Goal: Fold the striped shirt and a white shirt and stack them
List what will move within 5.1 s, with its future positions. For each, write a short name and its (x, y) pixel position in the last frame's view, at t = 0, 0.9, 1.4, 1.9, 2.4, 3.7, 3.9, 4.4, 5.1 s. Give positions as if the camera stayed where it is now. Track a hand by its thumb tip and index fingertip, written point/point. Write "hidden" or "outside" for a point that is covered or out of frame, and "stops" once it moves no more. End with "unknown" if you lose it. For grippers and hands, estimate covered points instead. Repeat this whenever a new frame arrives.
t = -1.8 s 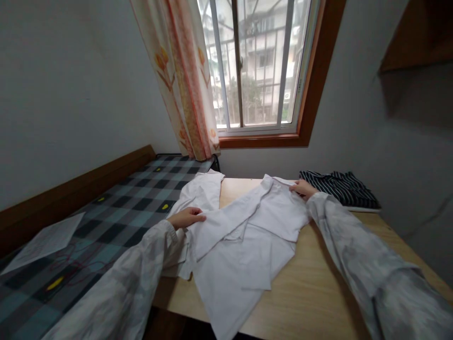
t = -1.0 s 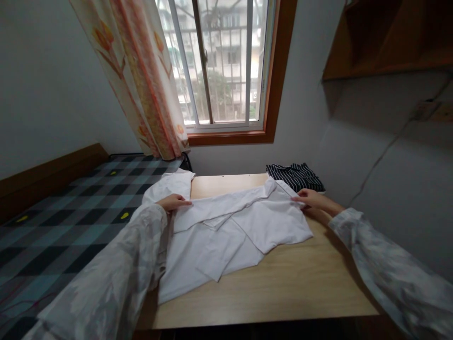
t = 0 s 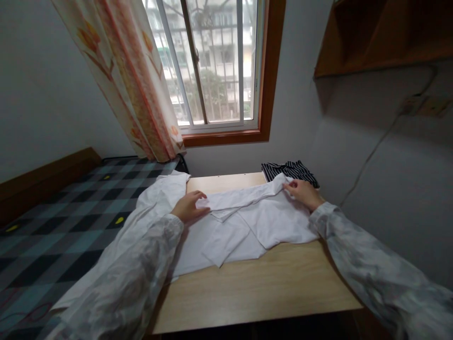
white shirt: (244, 219) (242, 221) (240, 220) (245, 220) (246, 220) (249, 213) stops
left hand: (209, 208)/(206, 200) (195, 217)/(193, 219) (216, 209)/(216, 200) (212, 209)/(208, 199) (210, 210)/(206, 200) (196, 231)/(197, 232) (198, 223)/(198, 225) (194, 224)/(193, 220) (193, 239)/(192, 230)
right hand: (284, 185)/(289, 189) (290, 188)/(292, 193) (273, 198)/(267, 186) (284, 188)/(281, 178) (291, 179)/(292, 179) (299, 220)/(294, 220) (295, 211)/(291, 212) (295, 211)/(295, 211) (298, 210)/(299, 212)

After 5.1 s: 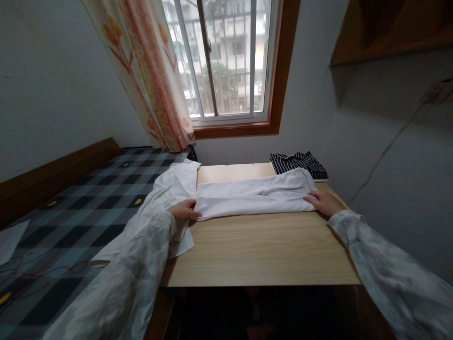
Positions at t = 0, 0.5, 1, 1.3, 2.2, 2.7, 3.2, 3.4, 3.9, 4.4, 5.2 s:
left hand: (202, 216)/(202, 210) (205, 204)/(194, 211) (214, 215)/(206, 217) (209, 214)/(205, 216) (193, 208)/(195, 206) (202, 210)/(202, 208) (191, 207)/(194, 206) (196, 202)/(194, 203) (198, 212)/(194, 209) (204, 197)/(200, 197) (228, 199)/(225, 193)
right hand: (304, 197)/(304, 200) (306, 196)/(306, 197) (306, 194)/(307, 195) (309, 192)/(309, 194) (311, 192)/(311, 193) (310, 193)/(310, 195) (308, 194)/(308, 195) (309, 193)/(309, 194) (307, 192)/(310, 184) (263, 196)/(257, 192) (259, 187)/(255, 187)

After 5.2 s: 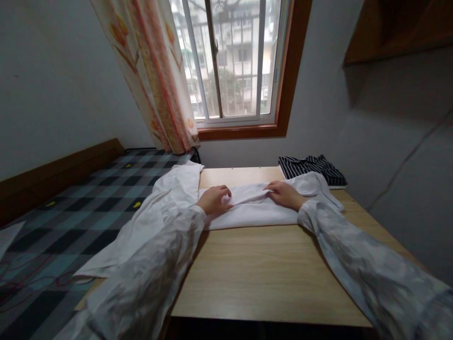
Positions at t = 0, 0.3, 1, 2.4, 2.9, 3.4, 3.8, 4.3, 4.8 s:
left hand: (233, 206)/(230, 199) (226, 201)/(229, 196) (201, 197)/(206, 194) (213, 203)/(209, 205) (209, 200)/(207, 202) unknown
right hand: (268, 193)/(262, 193) (269, 190)/(263, 188) (280, 193)/(268, 189) (274, 211)/(275, 210) (275, 202)/(274, 202) (278, 206)/(284, 206) (281, 201)/(284, 201) (282, 203)/(289, 200) (285, 205)/(286, 201)

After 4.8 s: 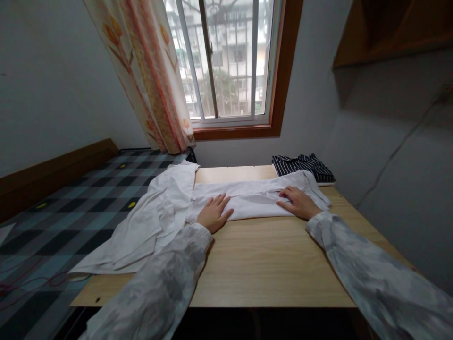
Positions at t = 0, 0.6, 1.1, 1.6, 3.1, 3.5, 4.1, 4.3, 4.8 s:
left hand: (232, 210)/(231, 198) (238, 207)/(234, 195) (207, 198)/(204, 198) (195, 197)/(196, 194) (211, 200)/(202, 194) (213, 200)/(204, 199) stops
right hand: (278, 201)/(279, 198) (253, 211)/(247, 195) (269, 205)/(265, 192) (288, 198)/(287, 196) (307, 188)/(309, 186) (318, 193)/(319, 185) (307, 196)/(305, 186) (324, 189)/(316, 187) (325, 185)/(318, 186)

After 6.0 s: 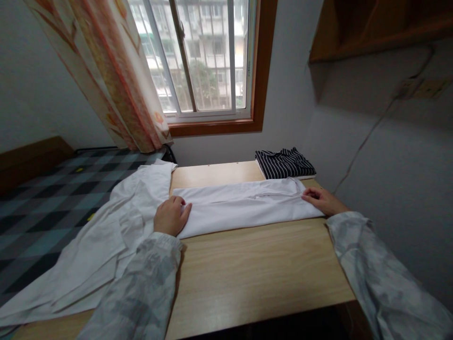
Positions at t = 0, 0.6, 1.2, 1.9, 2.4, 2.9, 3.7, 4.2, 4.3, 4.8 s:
white shirt: (245, 204) (245, 205) (245, 205) (246, 205) (250, 204) (255, 202) (267, 203) (263, 203) (264, 204) (269, 201)
left hand: (190, 204)/(185, 206) (195, 204)/(194, 203) (195, 209)/(190, 199) (186, 211)/(177, 213) (182, 204)/(178, 206) (197, 188)/(195, 188) (225, 238)/(216, 204) (206, 222)/(208, 208) (207, 220)/(206, 210) (215, 221)/(218, 215)
right hand: (300, 197)/(303, 198) (300, 191)/(296, 189) (286, 202)/(284, 189) (284, 203)/(282, 190) (259, 209)/(255, 193) (242, 216)/(239, 200) (244, 201)/(244, 191) (231, 196)/(233, 193) (231, 194)/(232, 192) (238, 179)/(241, 181)

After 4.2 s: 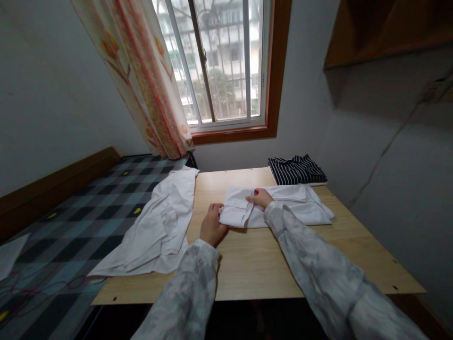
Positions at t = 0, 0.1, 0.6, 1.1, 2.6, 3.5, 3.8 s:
white shirt: (275, 206) (275, 206) (280, 204) (281, 204) (284, 205) (286, 205) (288, 206)
left hand: (225, 219)/(226, 208) (225, 217)/(225, 209) (232, 219)/(234, 214) (240, 219)/(240, 219) (270, 227)/(260, 220) (247, 209)/(239, 206) (246, 201)/(242, 209)
right hand: (245, 198)/(247, 196) (246, 196)/(247, 195) (252, 183)/(255, 185) (256, 191)/(257, 190) (259, 198)/(263, 195) (269, 197)/(269, 184) (274, 200)/(274, 185)

